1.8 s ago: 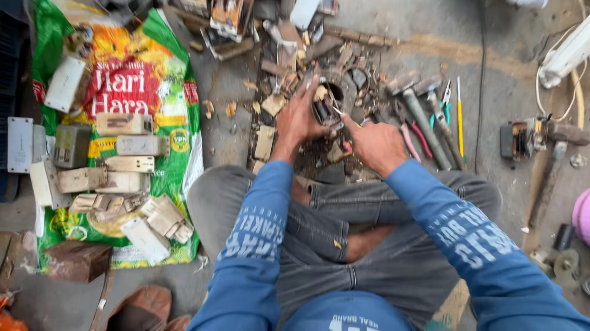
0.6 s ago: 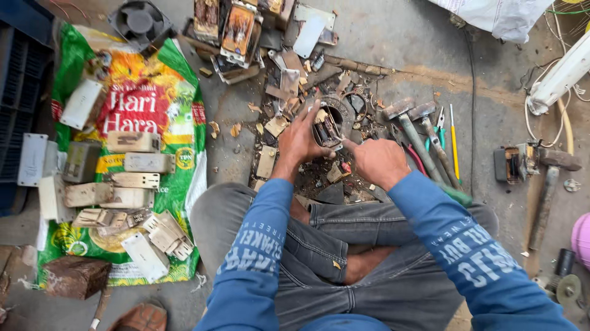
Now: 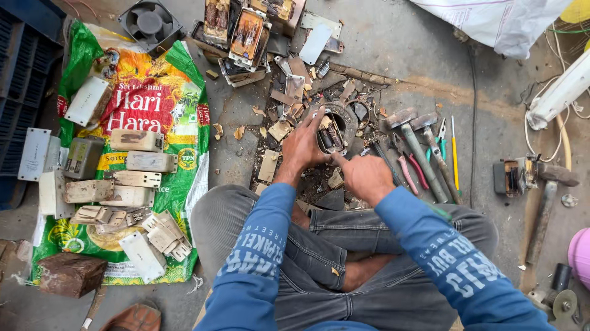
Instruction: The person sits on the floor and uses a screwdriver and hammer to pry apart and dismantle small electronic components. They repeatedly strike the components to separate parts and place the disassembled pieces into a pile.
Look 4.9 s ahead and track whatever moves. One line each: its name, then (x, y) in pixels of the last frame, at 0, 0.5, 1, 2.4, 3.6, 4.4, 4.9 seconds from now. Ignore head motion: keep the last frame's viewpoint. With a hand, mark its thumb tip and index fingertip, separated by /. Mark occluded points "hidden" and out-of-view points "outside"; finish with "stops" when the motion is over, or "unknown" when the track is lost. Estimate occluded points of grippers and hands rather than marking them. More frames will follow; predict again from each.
long screwdriver with yellow shaft and green handle: (369, 177) (356, 163) (358, 166) (365, 175) (376, 205) stops
open gray metal casing with dark coil: (330, 135) (327, 138) (328, 138) (325, 138) (317, 136) (201, 5) (199, 12)
left hand: (334, 161)/(321, 104) (332, 164)/(320, 107) (332, 167)/(318, 109) (329, 169)/(317, 108) (329, 157)/(313, 103) (233, 18)/outside (187, 65)/(167, 48)
right hand: (353, 170)/(335, 151) (351, 172)/(338, 149) (351, 176)/(341, 157) (347, 185)/(336, 156) (377, 211)/(375, 194) (374, 209)/(372, 193) (366, 208)/(367, 191)

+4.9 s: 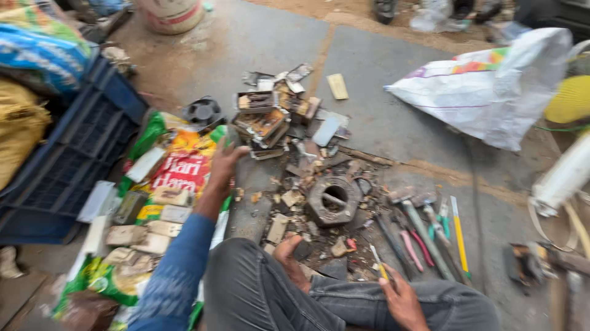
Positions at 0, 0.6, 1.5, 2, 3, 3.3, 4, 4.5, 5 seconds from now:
long screwdriver with yellow shaft and green handle: (385, 274) (436, 280) (390, 298) (389, 229) (384, 258) (370, 265) (350, 259) (349, 268) (348, 267)
beige box-shaped electrical component: (126, 234) (126, 234) (126, 234) (126, 234) (229, 178) (297, 205) (316, 205) (309, 198) (306, 195)
left hand: (240, 143)/(227, 130) (178, 230)/(182, 215) (160, 281)/(150, 274) (107, 259)/(109, 233) (200, 176)/(235, 170) (302, 194)/(307, 193) (317, 194)/(319, 187) (286, 183)/(307, 184) (287, 184)/(305, 183)
right hand: (379, 274)/(381, 258) (443, 285)/(432, 274) outside/(364, 330) (375, 241)/(370, 243) (377, 280)/(371, 272) (370, 291)/(373, 272) (354, 282)/(349, 265) (353, 296)/(352, 266) (353, 294)/(353, 265)

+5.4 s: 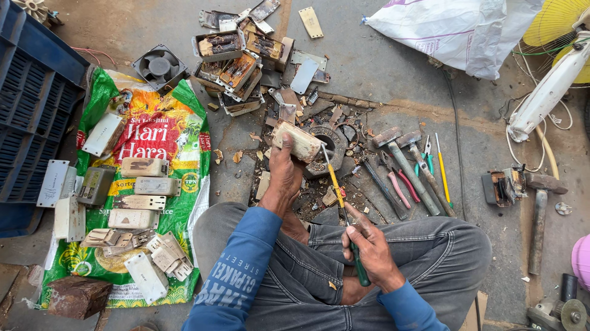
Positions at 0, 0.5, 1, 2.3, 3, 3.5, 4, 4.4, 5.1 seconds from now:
long screwdriver with yellow shaft and green handle: (344, 211) (339, 210) (333, 198) (357, 174) (337, 225) (329, 223) (347, 184) (328, 230) (342, 226)
beige box-shaped electrical component: (297, 143) (295, 146) (284, 144) (288, 159) (282, 160) (278, 159) (298, 179) (275, 161) (282, 163)
left hand: (283, 137)/(290, 131) (285, 141)/(285, 135) (276, 140)/(274, 134) (288, 154)/(276, 145) (257, 149)/(273, 146) (271, 153)/(268, 143) (287, 164)/(281, 155) (276, 154)/(269, 144) (293, 164)/(280, 151)
right hand: (349, 228)/(347, 204) (343, 225)/(342, 203) (337, 216)/(335, 194) (357, 186)/(361, 162) (346, 241)/(335, 218) (337, 240)/(328, 216) (341, 192)/(345, 173) (336, 246)/(327, 224) (356, 239)/(340, 223)

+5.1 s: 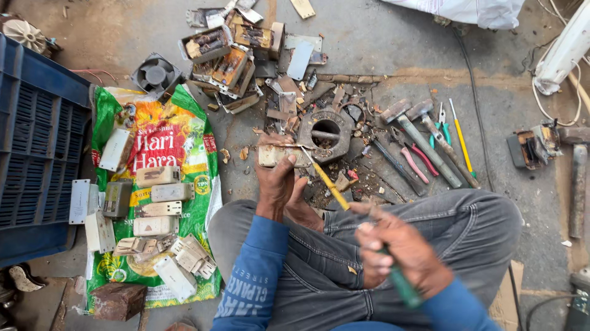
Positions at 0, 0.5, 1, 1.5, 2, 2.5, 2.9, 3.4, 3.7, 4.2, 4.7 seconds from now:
long screwdriver with yellow shaft and green handle: (351, 213) (386, 204) (440, 167) (381, 202) (376, 186) (404, 174) (421, 166) (387, 176) (388, 165) (405, 151) (410, 148)
beige box-shaped electrical component: (283, 155) (290, 160) (314, 178) (288, 150) (300, 147) (309, 150) (315, 152) (301, 144) (301, 144) (309, 146) (319, 145)
rusty brown metal cover plate: (281, 144) (297, 151) (327, 174) (317, 153) (309, 137) (315, 141) (322, 143) (308, 134) (308, 134) (314, 134) (325, 132)
left hand: (293, 156)/(278, 145) (315, 163)/(301, 153) (332, 196)/(326, 178) (306, 151)/(291, 141) (317, 149)/(293, 132) (327, 156)/(311, 134) (330, 161)/(314, 138) (317, 144)/(293, 130) (316, 147)/(294, 130) (323, 153)/(305, 134) (330, 153)/(314, 133)
right hand: (366, 226)/(349, 210) (394, 220)/(380, 197) (448, 171)/(423, 162) (391, 218)/(373, 183) (383, 200)/(370, 175) (418, 181)/(395, 167) (431, 173)/(407, 163) (375, 185)/(373, 166) (393, 172)/(373, 155) (415, 163)/(388, 147) (421, 152)/(394, 143)

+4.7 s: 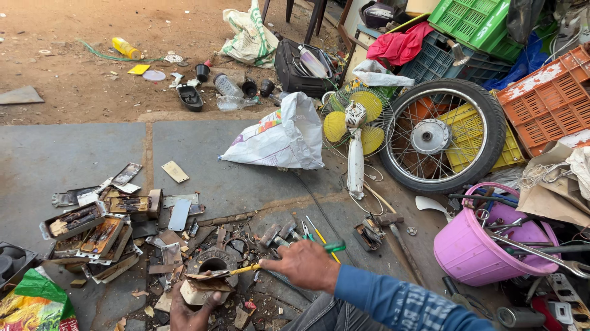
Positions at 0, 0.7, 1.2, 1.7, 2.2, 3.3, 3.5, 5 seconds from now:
long screwdriver with yellow shaft and green handle: (274, 264) (163, 328) (215, 268) (230, 268) (239, 259) (253, 257) (211, 219) (254, 322)
beige box-shaped electrical component: (205, 290) (171, 296) (201, 293) (206, 293) (208, 298) (169, 302) (167, 301) (177, 302)
rusty brown metal cover plate: (208, 275) (175, 279) (205, 276) (219, 274) (219, 272) (235, 267) (180, 221) (151, 254)
left hand: (217, 293)/(198, 279) (182, 280)/(184, 275) (206, 278)/(203, 272) (218, 287)/(210, 275) (210, 290)/(210, 275) (140, 294)/(159, 285) (136, 294)/(164, 279) (144, 303)/(169, 284)
right hand: (282, 263)/(262, 264) (212, 315)/(183, 307) (209, 297)/(222, 267) (227, 283)/(235, 269) (231, 269)/(240, 260) (240, 264)/(242, 266) (198, 216)/(199, 226) outside/(255, 315)

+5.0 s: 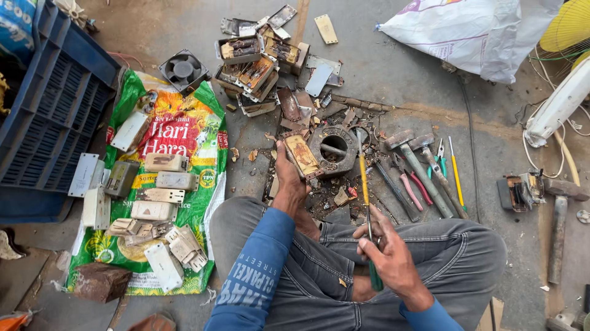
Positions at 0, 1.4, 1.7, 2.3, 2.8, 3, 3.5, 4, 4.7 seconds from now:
long screwdriver with yellow shaft and green handle: (368, 210) (342, 216) (340, 215) (377, 227) (353, 223) (348, 224) (393, 197) (373, 225) (367, 225)
beige box-shaped electrical component: (301, 156) (296, 153) (296, 152) (314, 163) (301, 157) (300, 155) (317, 168) stops
left hand: (278, 144)/(299, 138) (272, 140)/(294, 136) (271, 139)/(295, 138) (302, 137)/(317, 146) (283, 137)/(306, 141) (280, 136)/(302, 137) (299, 154)/(319, 154) (301, 149)/(321, 151) (303, 149)/(317, 147)
right hand: (363, 241)/(370, 204) (348, 244)/(347, 217) (346, 251)/(345, 219) (394, 257)/(379, 227) (363, 255)/(355, 224) (355, 257)/(353, 228) (383, 231)/(392, 200) (392, 267)/(382, 232) (388, 268)/(377, 233)

